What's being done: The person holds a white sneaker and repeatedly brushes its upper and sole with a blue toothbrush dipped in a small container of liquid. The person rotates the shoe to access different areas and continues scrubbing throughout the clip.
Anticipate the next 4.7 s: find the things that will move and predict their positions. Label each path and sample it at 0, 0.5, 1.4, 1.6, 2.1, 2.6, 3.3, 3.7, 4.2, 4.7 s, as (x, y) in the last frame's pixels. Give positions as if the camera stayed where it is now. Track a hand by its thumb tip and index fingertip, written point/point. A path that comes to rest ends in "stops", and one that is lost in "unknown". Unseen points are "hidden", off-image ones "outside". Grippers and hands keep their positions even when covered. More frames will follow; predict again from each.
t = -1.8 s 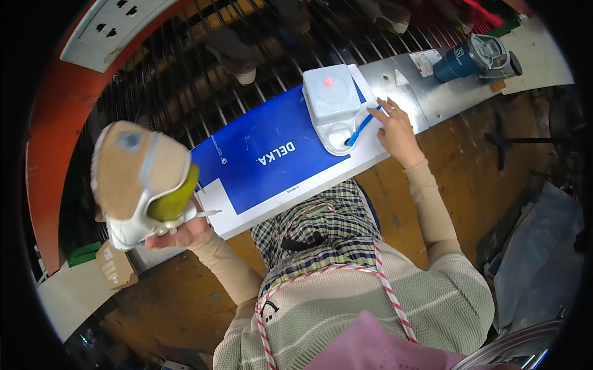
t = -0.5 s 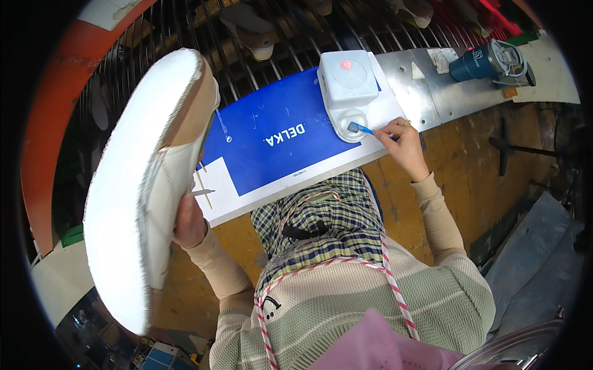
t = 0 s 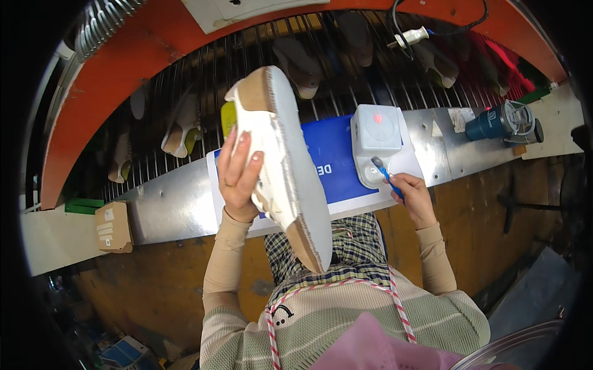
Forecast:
white and tan sneaker: (278, 166) (289, 169) (286, 169) (286, 168) (284, 163) (288, 159) (281, 158) (287, 152) (282, 147) (284, 153)
blue toothbrush: (389, 180) (332, 91) (346, 73) (347, 86) (349, 136) (351, 127) (354, 148) (349, 154) (357, 158) (363, 152)
left hand: (275, 167)/(261, 151) (290, 176)/(285, 170) (285, 180)/(293, 183) (285, 180)/(293, 183) (283, 170)/(285, 169) (285, 163)/(291, 158) (280, 162)/(282, 155) (283, 154)/(281, 142) (279, 150)/(283, 136) (279, 156)/(287, 144)
right hand: (392, 176)/(386, 181) (322, 101)/(326, 85) (348, 84)/(351, 71) (349, 97)/(353, 78) (351, 144)/(350, 129) (352, 136)/(358, 123) (356, 153)/(358, 138) (335, 165)/(340, 146) (357, 171)/(359, 158) (365, 160)/(369, 144)

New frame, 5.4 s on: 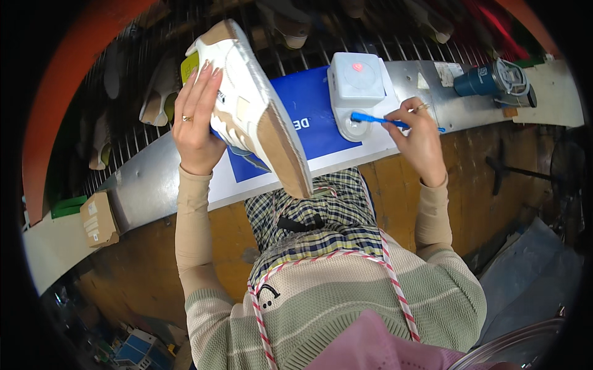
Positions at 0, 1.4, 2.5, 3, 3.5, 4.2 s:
white and tan sneaker: (248, 109) (261, 100) (264, 106) (272, 115) (270, 125) (236, 114)
blue toothbrush: (391, 122) (343, 109) (349, 125) (350, 111) (336, 115) (384, 132)
left hand: (231, 101)/(222, 71) (236, 98)/(238, 65) (232, 108)/(235, 69) (254, 138)/(249, 91) (266, 170)/(265, 126) (249, 153)/(204, 105)
right hand: (388, 127)/(391, 120) (346, 120)/(349, 105) (355, 132)/(355, 112) (355, 117)/(354, 94) (349, 114)/(345, 91) (380, 135)/(383, 133)

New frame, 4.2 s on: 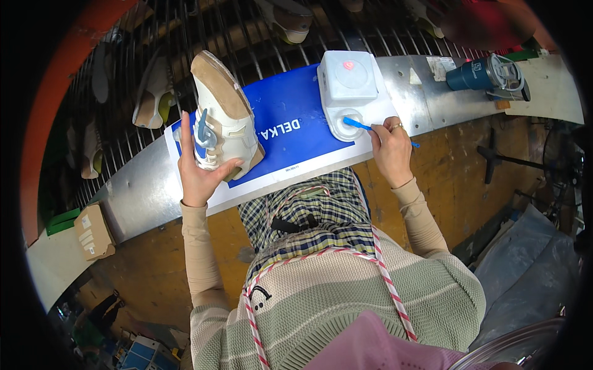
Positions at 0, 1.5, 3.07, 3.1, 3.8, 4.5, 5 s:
white and tan sneaker: (225, 120) (261, 140) (250, 136) (250, 137) (250, 140) (250, 138) (244, 140)
blue toothbrush: (376, 130) (297, 26) (296, 76) (295, 73) (311, 85) (316, 101) (326, 117)
left hand: (241, 160)/(191, 114) (263, 187)/(232, 127) (226, 158)/(215, 118) (228, 159)/(215, 118) (226, 165)/(215, 121) (220, 156)/(214, 119) (210, 157)/(209, 119)
right hand: (372, 134)/(376, 132) (307, 34)/(309, 18) (299, 87)/(300, 70) (298, 83)/(301, 65) (320, 92)/(318, 73) (322, 109)/(324, 90) (332, 123)/(330, 106)

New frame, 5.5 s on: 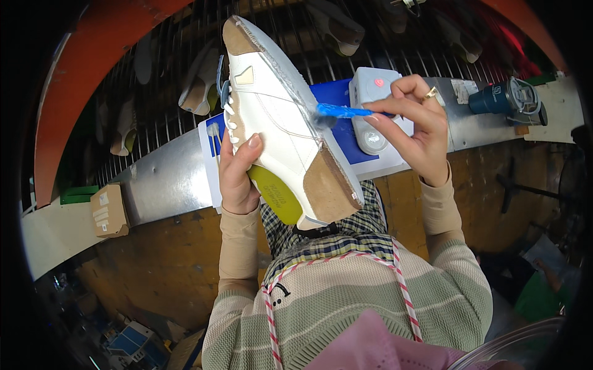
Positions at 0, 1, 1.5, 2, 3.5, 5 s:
white and tan sneaker: (285, 129) (287, 137) (288, 142) (293, 154) (291, 185) (263, 139)
blue toothbrush: (361, 113) (365, 133) (357, 123) (368, 134) (298, 138) (297, 181)
left hand: (254, 137)/(252, 107) (254, 132)/(259, 110) (253, 137)/(263, 116) (250, 135)/(278, 119) (280, 174)/(318, 163) (243, 129)/(269, 120)
right hand: (368, 121)/(371, 105) (374, 141)/(375, 126) (367, 130)/(370, 116) (380, 141)/(377, 117) (317, 132)/(302, 112) (298, 173)/(295, 159)

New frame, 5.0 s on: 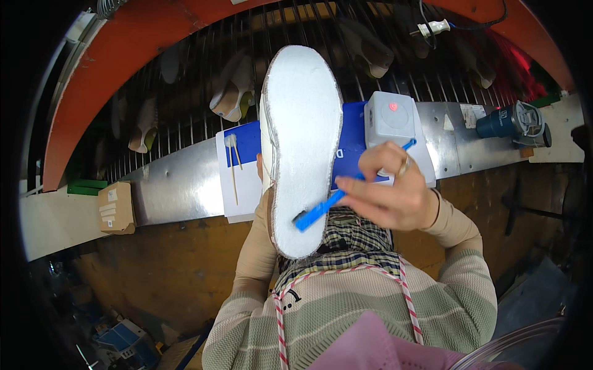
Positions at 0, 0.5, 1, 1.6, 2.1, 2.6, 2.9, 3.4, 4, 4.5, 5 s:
white and tan sneaker: (298, 150) (274, 140) (259, 136) (272, 139) (272, 139) (280, 117) (289, 65) (304, 66) (286, 47) (296, 26) (296, 26)
white and tan sneaker: (233, 89) (233, 89) (233, 89) (233, 89) (233, 89) (233, 89) (233, 89) (233, 89) (233, 89) (238, 92) (207, 172)
blue toothbrush: (347, 190) (330, 221) (400, 96) (341, 102) (317, 94) (389, 84) (388, 88) (386, 90) (388, 91) (380, 89) (316, 177)
left hand: (280, 138)/(304, 132) (274, 139)/(301, 134) (288, 130)/(293, 134) (301, 135)/(303, 140) (300, 136)/(305, 139) (286, 117)/(307, 112) (282, 74)/(301, 67) (296, 90)/(309, 82) (295, 44)/(293, 31) (244, 85)/(240, 80) (187, 171)/(208, 111)
right hand: (348, 182)/(348, 170) (335, 220)/(328, 205) (397, 97)/(403, 92) (349, 113)/(351, 100) (328, 107)/(331, 91) (386, 91)/(392, 93) (390, 92)/(393, 96) (389, 96)/(391, 96) (389, 98)/(392, 98) (387, 97)/(389, 97) (311, 167)/(290, 176)

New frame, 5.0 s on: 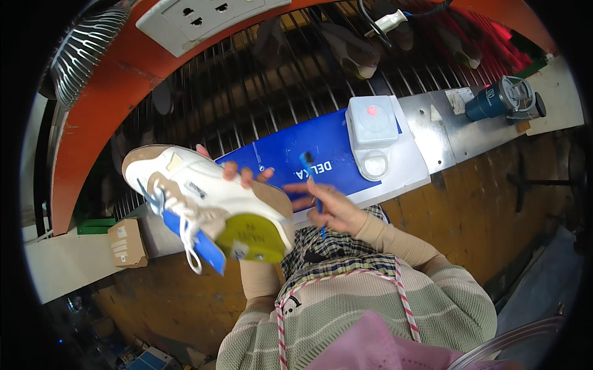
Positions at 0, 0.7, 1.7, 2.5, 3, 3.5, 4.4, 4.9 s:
white and tan sneaker: (208, 203) (261, 195) (202, 181) (272, 181) (293, 175) (282, 174) (278, 178) (275, 171)
blue toothbrush: (315, 190) (371, 168) (401, 165) (390, 163) (323, 74) (323, 104) (345, 98) (328, 114)
left hand: (190, 205)/(199, 144) (234, 233)/(249, 191) (208, 221)/(194, 177) (250, 172)/(229, 156) (290, 181)/(277, 173) (283, 183)/(283, 181) (280, 186)/(290, 187) (278, 172)/(281, 168)
right hand: (308, 181)/(289, 192) (364, 189)/(364, 159) (395, 167)/(398, 163) (395, 159)/(387, 164) (324, 93)/(324, 75) (327, 118)/(325, 105) (352, 108)/(351, 89) (332, 131)/(333, 122)

